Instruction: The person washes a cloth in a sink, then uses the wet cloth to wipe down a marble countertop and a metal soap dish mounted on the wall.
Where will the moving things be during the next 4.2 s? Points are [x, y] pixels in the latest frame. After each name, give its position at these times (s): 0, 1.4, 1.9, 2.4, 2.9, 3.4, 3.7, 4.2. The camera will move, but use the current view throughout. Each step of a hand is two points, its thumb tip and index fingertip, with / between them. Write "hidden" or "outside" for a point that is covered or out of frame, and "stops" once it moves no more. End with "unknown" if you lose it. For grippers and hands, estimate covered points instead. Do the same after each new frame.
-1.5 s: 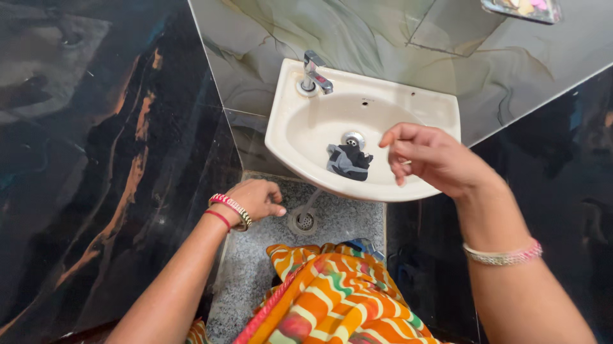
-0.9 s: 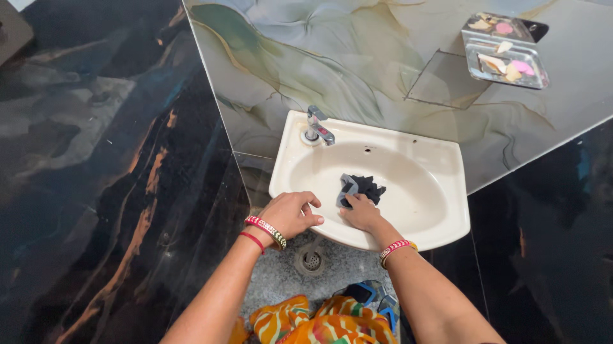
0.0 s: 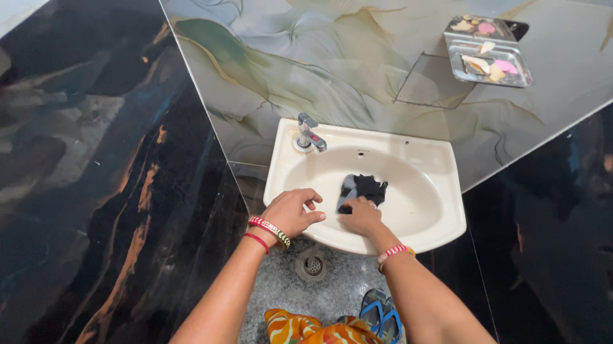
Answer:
black and grey cloth: [361, 191] [351, 186] [343, 186] [346, 183] [350, 193] [405, 185] stops
chrome lever tap: [308, 132] [314, 140] [317, 142] [316, 141] [315, 137] [312, 129] stops
left hand: [322, 216]/[316, 202] [321, 119]/[313, 121] [318, 122]/[313, 125] [311, 127]/[311, 125] [310, 139]/[316, 123] [432, 95]/[432, 73] [458, 45]/[465, 43] [418, 82]/[433, 88]
right hand: [339, 219]/[346, 204] [322, 187]/[328, 176] [305, 183]/[312, 178] [313, 191]/[320, 183] [329, 219]/[340, 207] [422, 131]/[422, 126] [496, 46]/[496, 33] [475, 63]/[473, 57]

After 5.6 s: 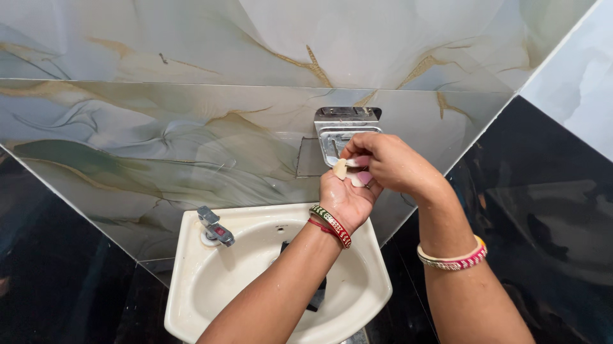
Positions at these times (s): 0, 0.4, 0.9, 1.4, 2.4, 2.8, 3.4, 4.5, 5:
black and grey cloth: [317, 294] [317, 294] [317, 294] [276, 315] [323, 139] [346, 144] [329, 143] [359, 141] [390, 149]
pink and cream soap pieces: [352, 172] [351, 187] [271, 233] [260, 254] hidden hidden [308, 181] stops
left hand: [345, 162]/[360, 151] [337, 165]/[361, 158] [260, 209]/[265, 219] [249, 228]/[255, 234] [325, 163]/[323, 151] [328, 161]/[323, 147] [334, 174]/[322, 149] [330, 172]/[320, 153] [330, 170]/[318, 152]
right hand: [369, 165]/[348, 159] [366, 159]/[345, 152] [302, 255]/[293, 247] [281, 306]/[274, 293] [340, 140]/[334, 126] [350, 135]/[355, 121] [326, 142]/[333, 132] [346, 150]/[349, 134] [372, 148]/[368, 141]

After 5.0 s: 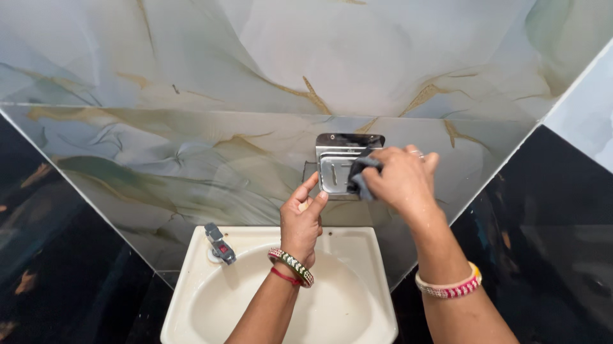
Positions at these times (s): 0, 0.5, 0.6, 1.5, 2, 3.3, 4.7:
black and grey cloth: [362, 176] [349, 174] [349, 169] [352, 168] [334, 195] [335, 169] [352, 165]
left hand: [326, 194]/[318, 175] [326, 197]/[320, 176] [322, 196]/[319, 176] [317, 188]/[322, 175] [314, 184]/[324, 178] [292, 173]/[319, 177] [285, 175]/[316, 179]
right hand: [371, 173]/[370, 166] [359, 173]/[359, 161] [354, 163]/[353, 152] [365, 160]/[375, 164] [335, 167]/[354, 173] [338, 168]/[329, 160] [364, 162]/[350, 154]

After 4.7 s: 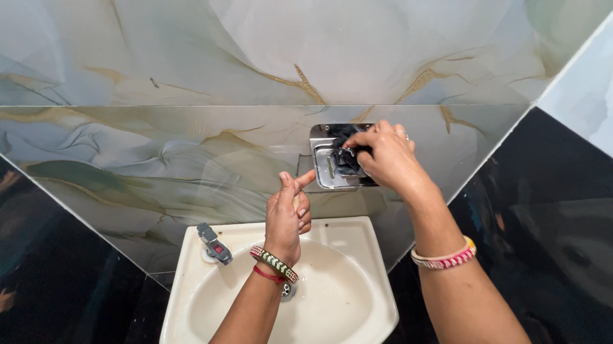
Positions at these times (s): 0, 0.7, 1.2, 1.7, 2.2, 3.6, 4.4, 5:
black and grey cloth: [351, 158] [325, 165] [334, 179] [344, 158] [329, 158] [343, 153] [355, 159] [350, 157]
pink and cream soap pieces: [297, 202] hidden hidden [295, 206] [303, 205] [291, 214] [284, 216] [252, 235]
left hand: [283, 172]/[314, 174] [291, 172]/[312, 170] [282, 174]/[314, 177] [276, 175]/[312, 175] [286, 176]/[313, 172] [268, 185]/[310, 183] [265, 183]/[311, 192] [233, 202]/[283, 211]
right hand: [363, 154]/[348, 145] [333, 169]/[323, 175] [335, 168]/[330, 177] [351, 150]/[339, 142] [331, 150]/[327, 141] [331, 158]/[349, 142] [352, 158]/[372, 151] [357, 157]/[365, 162]

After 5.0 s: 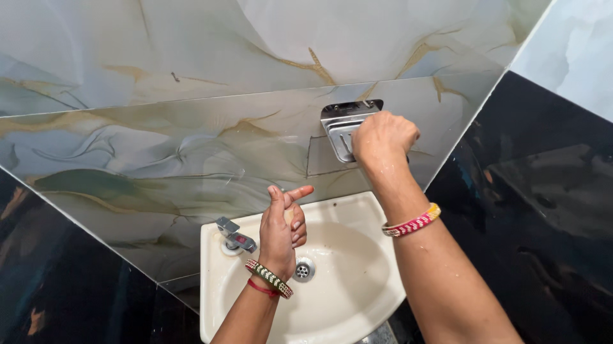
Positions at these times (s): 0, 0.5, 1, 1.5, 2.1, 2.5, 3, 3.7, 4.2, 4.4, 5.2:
black and grey cloth: [363, 134] [359, 132] [332, 153] [348, 144] [361, 134] [345, 135] [370, 143] [365, 170] [379, 163] [348, 175] [360, 173]
pink and cream soap pieces: [288, 216] [294, 211] [313, 191] [321, 188] hidden hidden hidden [316, 171] [313, 172] [312, 172] [305, 172]
left hand: [269, 187]/[311, 191] [277, 178]/[316, 183] [293, 163]/[318, 162] [303, 164]/[325, 160] [325, 157]/[332, 154] [325, 157]/[332, 153] [316, 151]/[332, 151] [343, 157]/[316, 142] [343, 158]/[312, 145] [341, 158]/[308, 146] [339, 159]/[304, 153]
right hand: [367, 135]/[374, 138] [352, 104]/[367, 108] [333, 167]/[332, 142] [347, 147]/[340, 138] [378, 98]/[362, 87] [342, 147]/[346, 123] [371, 139]/[360, 126] [370, 136]/[351, 128] [380, 131]/[362, 120] [358, 145]/[343, 140] [367, 139]/[350, 132]

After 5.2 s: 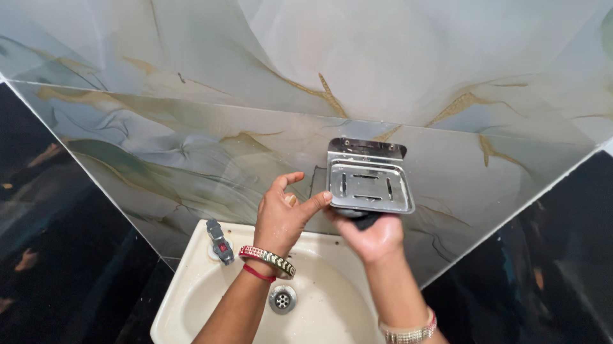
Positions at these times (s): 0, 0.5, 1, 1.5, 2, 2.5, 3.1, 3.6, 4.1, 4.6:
black and grey cloth: [358, 218] [390, 221] [320, 214] [343, 160] [343, 193] [369, 179] [339, 168] [377, 176] [382, 182] [365, 194]
left hand: [328, 197]/[299, 178] [330, 194]/[305, 178] [306, 185]/[294, 180] [294, 188]/[301, 180] [334, 206]/[330, 186] [344, 212]/[329, 180] [336, 211]/[326, 188] [347, 210]/[326, 179] stops
right hand: [379, 182]/[360, 170] [409, 205]/[394, 184] [333, 214]/[324, 202] [344, 173]/[349, 152] [354, 195]/[343, 183] [383, 180]/[381, 163] [344, 171]/[346, 155] [387, 172]/[396, 156] [393, 190]/[402, 171] [376, 198]/[395, 191]

